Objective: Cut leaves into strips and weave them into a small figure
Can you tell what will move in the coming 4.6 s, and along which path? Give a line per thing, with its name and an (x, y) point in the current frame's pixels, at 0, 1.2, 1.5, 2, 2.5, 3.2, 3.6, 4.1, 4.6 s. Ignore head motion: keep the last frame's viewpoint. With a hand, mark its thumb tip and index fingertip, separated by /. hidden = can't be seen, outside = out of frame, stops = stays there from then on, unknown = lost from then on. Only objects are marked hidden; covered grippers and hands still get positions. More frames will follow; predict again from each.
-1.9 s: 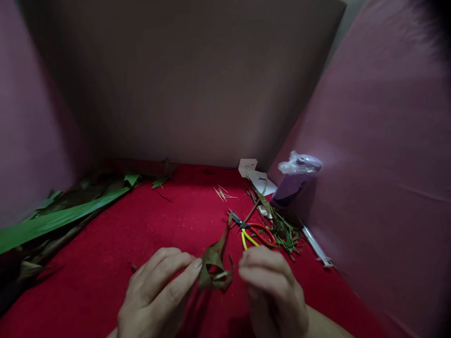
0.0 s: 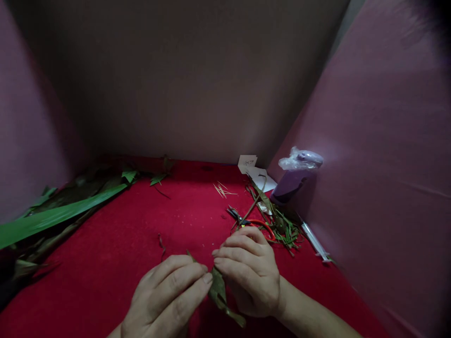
partly woven green leaf figure: (217, 286) (215, 292) (216, 291) (215, 289) (214, 287) (207, 253) (205, 251) (205, 258) (205, 258)
left hand: (193, 293)/(210, 284) (186, 317)/(207, 296) (187, 311)/(205, 296) unknown
right hand: (228, 272)/(215, 270) (231, 288)/(222, 288) (234, 289)/(222, 284) (235, 278)/(224, 275) (229, 277)/(217, 272) (215, 249)/(220, 264) (215, 247)/(220, 262) (215, 252)/(218, 266) (217, 255)/(220, 267)

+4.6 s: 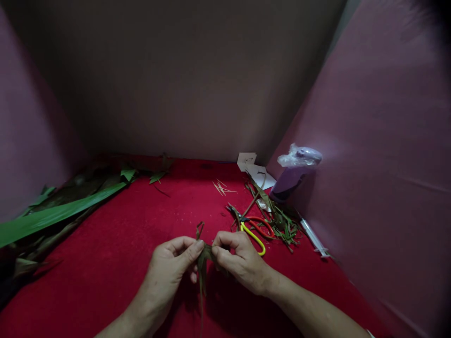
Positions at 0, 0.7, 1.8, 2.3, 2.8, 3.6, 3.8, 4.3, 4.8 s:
partly woven green leaf figure: (204, 254) (205, 249) (201, 242) (202, 242) (203, 245) (203, 248) (204, 249) (202, 246) (210, 259)
left hand: (206, 242)/(206, 254) (208, 247)/(205, 257) (201, 238)/(202, 247) (205, 243)/(204, 245) (206, 248)/(206, 250) (203, 251)/(208, 251) (207, 253)/(212, 251) (205, 247)/(204, 256) (210, 261)/(205, 272)
right hand: (216, 252)/(219, 263) (215, 249)/(219, 261) (220, 245)/(218, 247) (211, 243)/(218, 252) (208, 245)/(215, 253) (206, 253)/(207, 251) (209, 252)/(206, 248) (227, 234)/(212, 230) (277, 193)/(245, 185)

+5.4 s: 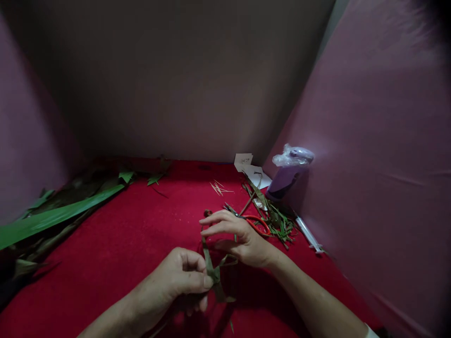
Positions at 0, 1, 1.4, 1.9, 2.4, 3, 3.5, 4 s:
partly woven green leaf figure: (212, 275) (207, 272) (214, 273) (213, 268) (206, 257) (203, 255) (201, 250) (201, 251)
left hand: (212, 282)/(206, 291) (200, 272)/(200, 287) (211, 279)/(212, 290) (220, 275)/(211, 276) (211, 255)/(206, 269) (204, 251)/(202, 262) stops
right hand: (215, 246)/(203, 237) (217, 269)/(214, 263) (219, 257)/(220, 257) (219, 253)/(219, 254) (217, 250)/(213, 253) (209, 256)/(212, 260) (206, 258)/(206, 258) (206, 253)/(205, 253)

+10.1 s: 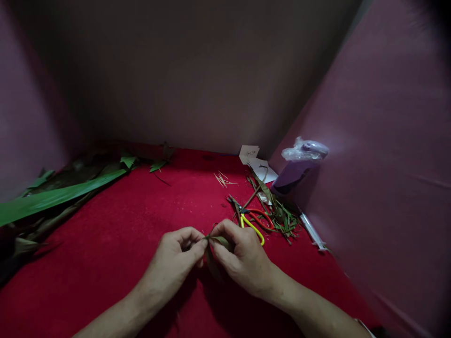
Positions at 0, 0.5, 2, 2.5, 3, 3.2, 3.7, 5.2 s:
partly woven green leaf figure: (209, 240) (201, 236) (205, 246) (209, 261) (209, 264) (209, 259) (205, 239) (204, 236)
left hand: (208, 240)/(206, 252) (204, 231)/(196, 248) (208, 241)/(200, 256) (207, 256)/(203, 270) (207, 261)/(204, 273) (209, 254)/(204, 268) (207, 235)/(202, 250) (206, 230)/(200, 241)
right hand: (216, 243)/(213, 243) (221, 233)/(214, 234) (234, 224)/(217, 222) (235, 230)/(223, 236) (236, 237)/(224, 241) (229, 233)/(223, 237) (221, 233)/(217, 239) (213, 236)/(215, 237)

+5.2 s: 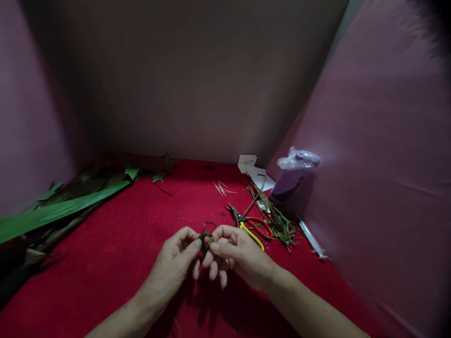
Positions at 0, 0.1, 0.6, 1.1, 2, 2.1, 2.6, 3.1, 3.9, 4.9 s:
partly woven green leaf figure: (204, 244) (204, 243) (207, 247) (207, 247) (207, 249) (207, 249) (208, 251) (207, 251) (213, 262) (212, 261)
left hand: (207, 238)/(201, 249) (207, 239)/(201, 251) (209, 244)/(205, 257) (209, 244)/(204, 257) (209, 246)/(204, 261) (209, 246)/(204, 260) (210, 248)/(205, 263) (210, 247)/(205, 262) (213, 256)/(207, 271) (208, 255)/(202, 266)
right hand: (213, 243)/(215, 245) (214, 240)/(216, 244) (216, 237)/(219, 240) (216, 237)/(220, 242) (218, 238)/(219, 240) (220, 239)/(220, 241) (218, 233)/(221, 236) (217, 234)/(218, 237) (216, 239)/(220, 237) (223, 235)/(224, 231)

